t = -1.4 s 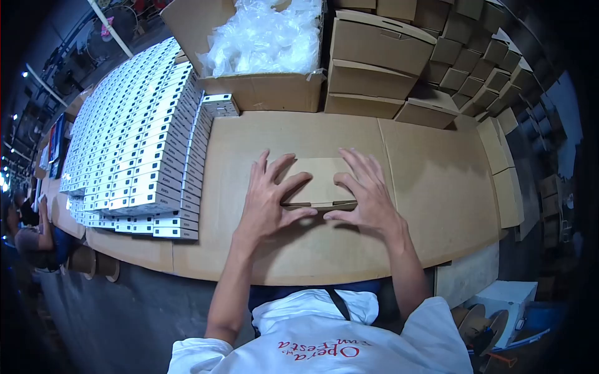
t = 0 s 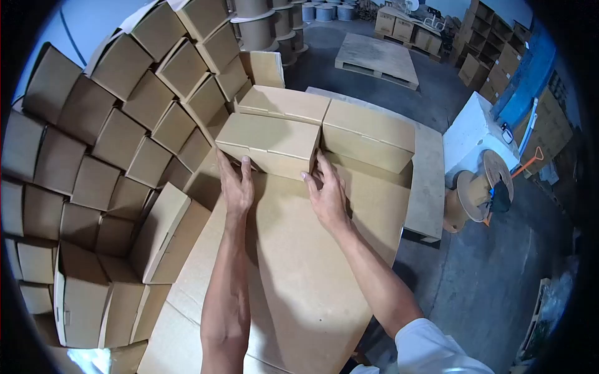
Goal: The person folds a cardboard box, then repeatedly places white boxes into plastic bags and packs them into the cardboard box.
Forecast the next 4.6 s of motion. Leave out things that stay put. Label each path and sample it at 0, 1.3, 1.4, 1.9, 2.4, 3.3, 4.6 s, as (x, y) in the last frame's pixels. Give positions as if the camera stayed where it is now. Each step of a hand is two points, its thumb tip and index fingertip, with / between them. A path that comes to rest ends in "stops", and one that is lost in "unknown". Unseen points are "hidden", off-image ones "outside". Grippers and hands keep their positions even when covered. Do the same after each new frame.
brown cardboard box with hinged lid: (170, 234) (170, 234) (170, 234) (188, 229) (230, 373) outside (148, 356)
left hand: (246, 157)/(218, 148) (262, 194)/(230, 173) (265, 234)/(242, 201) (200, 242)/(173, 208) (195, 364)/(173, 347) outside outside
right hand: (304, 174)/(318, 153) (312, 176)/(330, 162) (291, 201)/(300, 183) (214, 227)/(226, 184) (285, 372)/(247, 327) outside outside

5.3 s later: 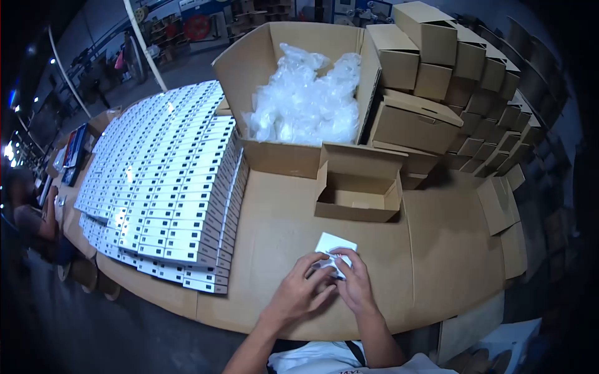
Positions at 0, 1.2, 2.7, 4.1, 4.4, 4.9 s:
small white box with logo: (335, 253) (372, 230) (366, 281) (371, 283) (408, 268) (367, 280)
clear plastic bag: hidden (269, 85) (338, 295) (342, 284) (349, 296) (351, 295)
left hand: (330, 288)/(333, 269) (253, 99)/(271, 93) (323, 279)/(318, 280) (351, 300)/(342, 287) (351, 307)/(344, 295) (349, 303)/(345, 288)
right hand: (337, 260)/(332, 253) (364, 254)/(366, 232) (355, 301)/(352, 295) (362, 302)/(363, 290) (416, 284)/(440, 258) (388, 291)/(381, 284)

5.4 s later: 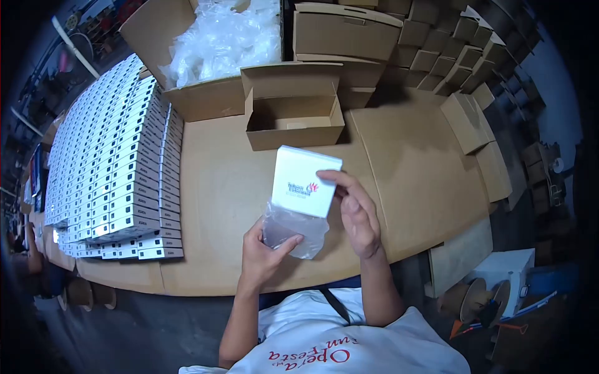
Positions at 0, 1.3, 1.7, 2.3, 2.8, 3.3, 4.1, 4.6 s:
small white box with logo: (305, 182) (298, 198) (305, 185) (311, 193) (287, 207) (279, 207) (284, 218) (284, 223)
clear plastic bag: (295, 230) (292, 235) (295, 234) (297, 236) (291, 245) (282, 226) (282, 217) (284, 222)
left hand: (300, 238)/(289, 218) (270, 221)/(281, 212) (286, 226)/(286, 219) (278, 222)/(283, 220) (264, 217)/(280, 214) (247, 214)/(261, 200) (279, 222)/(274, 202) (266, 219)/(276, 222)
right hand: (349, 200)/(319, 177) (324, 212)/(310, 184) (323, 193)/(322, 171) (313, 215)/(324, 196) (313, 216)/(310, 197) (313, 218)/(311, 210) (298, 225)/(300, 203) (320, 221)/(320, 213)

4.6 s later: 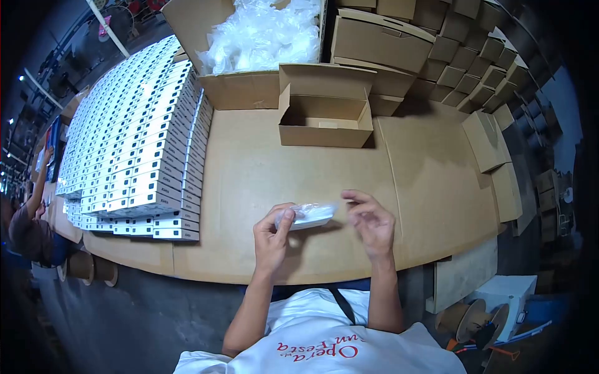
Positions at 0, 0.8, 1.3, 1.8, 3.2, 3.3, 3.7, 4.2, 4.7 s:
small white box with logo: (307, 217) (313, 225) (348, 106) (364, 104) (362, 116) stops
clear plastic bag: (309, 215) (310, 226) (349, 102) (364, 101) (362, 113) stops
small white box with logo: hidden hidden hidden hidden (138, 207) (138, 211) (166, 236) (306, 190) (336, 127)
left hand: (291, 210)/(300, 215) (309, 233)/(307, 219) (309, 161)/(308, 141) (312, 134)/(322, 121) (153, 230)/(139, 206) (152, 229)/(141, 206) (180, 259)/(172, 251) (235, 136)/(226, 121) outside
right hand: (344, 218)/(345, 210) (329, 227)/(328, 212) (361, 123)/(370, 123) (369, 113)/(375, 99) (350, 156)/(367, 126) (344, 167)/(359, 135) (264, 261)/(264, 218) (314, 201)/(305, 196) (334, 158)/(325, 143)

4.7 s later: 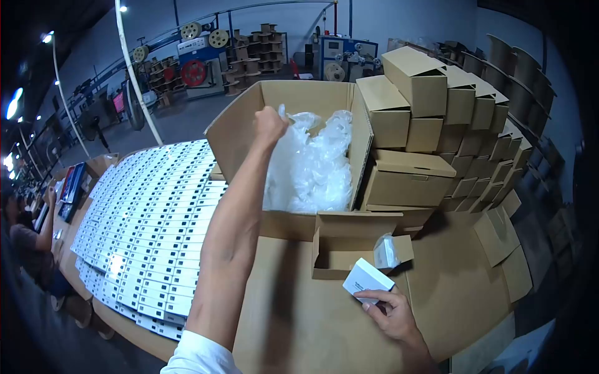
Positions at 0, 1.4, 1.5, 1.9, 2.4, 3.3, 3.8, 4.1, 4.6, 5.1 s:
small white box with logo: (368, 283) (361, 323) (350, 331) (359, 338) (358, 334) (364, 345) (370, 339) (363, 338) (408, 327) (379, 340)
clear plastic bag: (285, 120) (347, 348) (342, 359) (339, 348) (345, 351) (337, 358) (341, 341) (336, 348) (341, 356) (351, 358)
left hand: (286, 112)/(276, 114) (316, 346)/(310, 333) (325, 353)/(330, 343) (328, 346)/(325, 345) (346, 348)/(349, 344) (333, 327)/(328, 326) (346, 354)/(338, 343) (331, 350)/(327, 348) (342, 361)/(334, 347) (346, 363)/(340, 351)
right hand: (364, 306)/(358, 296) (377, 322)/(367, 336) (365, 329)/(356, 340) (353, 363)/(347, 343) (348, 348)/(348, 345) (356, 361)/(358, 357) (361, 349)/(358, 352) (351, 354)/(351, 353) (408, 339)/(426, 318) (385, 348)/(402, 320)

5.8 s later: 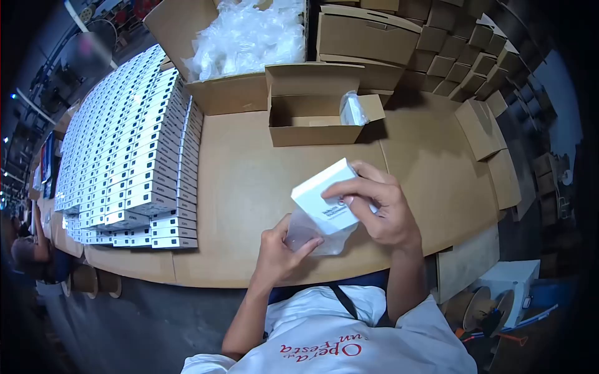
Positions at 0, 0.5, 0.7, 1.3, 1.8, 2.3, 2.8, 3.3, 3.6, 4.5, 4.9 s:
small white box with logo: (329, 196) (317, 176) (318, 183) (326, 172) (329, 174) (303, 190) (305, 199) (303, 199) (303, 209) (300, 213) (303, 220)
clear plastic bag: (318, 234) (314, 228) (312, 226) (314, 224) (313, 226) (314, 232) (314, 237) (308, 231) (301, 211) (298, 210) (299, 218)
left hand: (319, 239)/(309, 222) (317, 236)/(304, 220) (315, 235)/(302, 216) (315, 237)/(304, 221) (314, 237)/(303, 221) (317, 237)/(304, 221) (297, 223)/(299, 212) (273, 213)/(287, 205) (264, 210)/(275, 182) (275, 204)/(284, 206) (264, 205)/(283, 208)
right hand: (347, 204)/(329, 188) (344, 181)/(321, 166) (341, 185)/(321, 167) (352, 192)/(333, 185) (358, 191)/(338, 189) (327, 191)/(309, 189) (331, 192)/(310, 187) (333, 199)/(331, 194) (335, 202)/(334, 192) (332, 217)/(333, 207) (317, 229)/(317, 210)

